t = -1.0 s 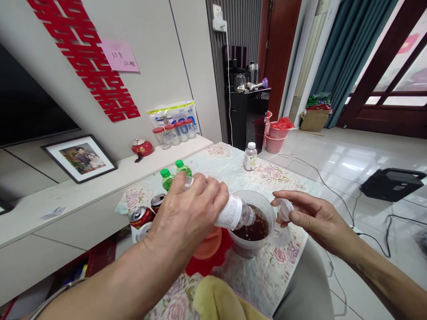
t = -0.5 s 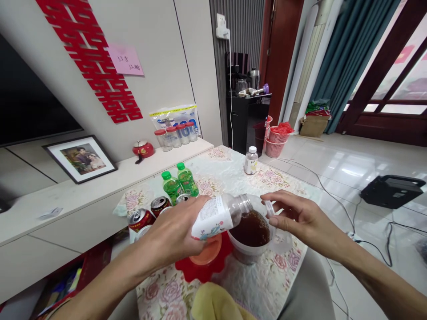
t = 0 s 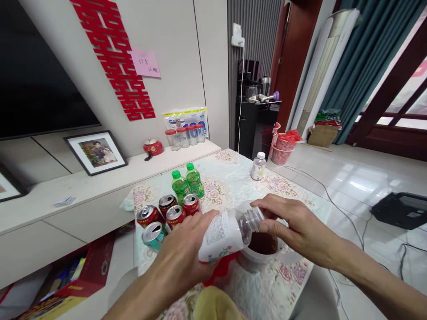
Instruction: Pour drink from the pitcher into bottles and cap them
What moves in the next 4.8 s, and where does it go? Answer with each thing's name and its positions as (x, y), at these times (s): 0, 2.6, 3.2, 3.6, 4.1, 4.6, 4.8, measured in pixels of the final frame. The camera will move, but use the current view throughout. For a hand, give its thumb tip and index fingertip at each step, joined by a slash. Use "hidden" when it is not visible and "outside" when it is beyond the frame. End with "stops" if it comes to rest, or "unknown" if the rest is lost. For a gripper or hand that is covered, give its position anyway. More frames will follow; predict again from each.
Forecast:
clear bottle with white and pink label: (225, 234) (202, 193) stops
white bottle cap: (258, 214) (200, 181) stops
clear bottle with white and yellow label: (258, 167) (235, 173) (199, 244) (205, 263) (213, 261) (214, 256) (217, 256)
white bottle cap: (261, 156) (243, 156) (197, 210) (202, 224) (206, 229) (222, 225) (222, 223)
left hand: (212, 251)/(221, 224) (202, 248)/(195, 220) (207, 258)/(190, 229) (211, 282)/(201, 237) (210, 293)/(210, 242) (209, 285)/(212, 237) (208, 281)/(214, 237)
right hand: (255, 221)/(254, 220) (235, 161)/(241, 159) (184, 205)/(212, 209) (196, 223)/(217, 226) (202, 242)/(205, 237) (220, 240)/(214, 231) (226, 236)/(218, 222)

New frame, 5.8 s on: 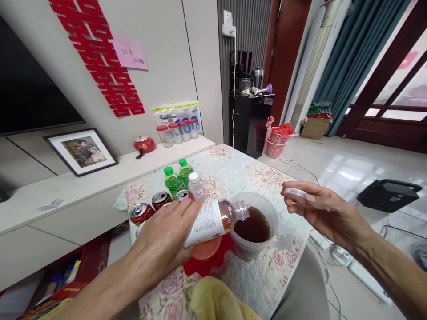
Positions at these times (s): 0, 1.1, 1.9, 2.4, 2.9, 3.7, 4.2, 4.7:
clear bottle with white and yellow label: (209, 221) (209, 212) (220, 204) hidden hidden (215, 245) (202, 263) (201, 254)
white bottle cap: (295, 194) (298, 205) (292, 212) (296, 209) (286, 202) (234, 211) (216, 229) (200, 224)
left hand: (184, 237)/(206, 205) (176, 209)/(204, 193) (212, 189)/(223, 183) unknown
right hand: (302, 197)/(285, 187) (304, 210)/(289, 197) (299, 211)/(286, 207) (303, 206)/(288, 202) (293, 195)/(277, 195) (238, 222)/(226, 207) (215, 239)/(203, 236) (189, 225)/(197, 225)

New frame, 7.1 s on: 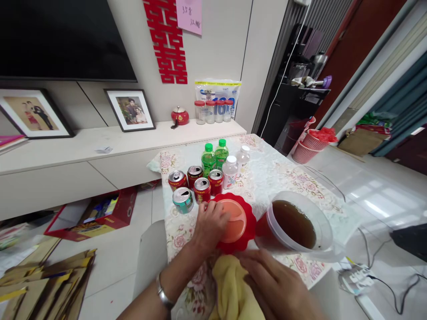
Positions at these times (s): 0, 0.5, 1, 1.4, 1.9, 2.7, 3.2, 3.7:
orange pitcher lid: (230, 220) (221, 239) (320, 225) (311, 219) (305, 220) (298, 222) (297, 222) (302, 221)
left hand: (224, 215)/(225, 218) (216, 233)/(219, 209) (235, 235)/(240, 217) (250, 241)/(256, 222) (274, 234)/(270, 205) (308, 244)/(292, 222) (279, 259)/(276, 222) (225, 267)/(225, 284)
right hand: (256, 272)/(238, 266) (232, 245)/(226, 249) (332, 227)/(321, 223) (318, 219)/(317, 221) unknown

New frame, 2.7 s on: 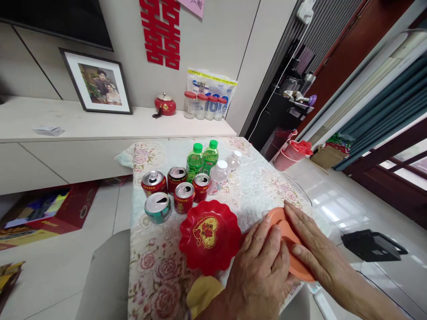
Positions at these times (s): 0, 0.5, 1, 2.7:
yellow towel: (206, 295) (206, 295) outside outside
left hand: (304, 273)/(285, 244) (272, 291)/(271, 246) (205, 301)/(202, 319) outside
right hand: (293, 243)/(289, 209) (289, 241)/(284, 207) outside (235, 312)/outside

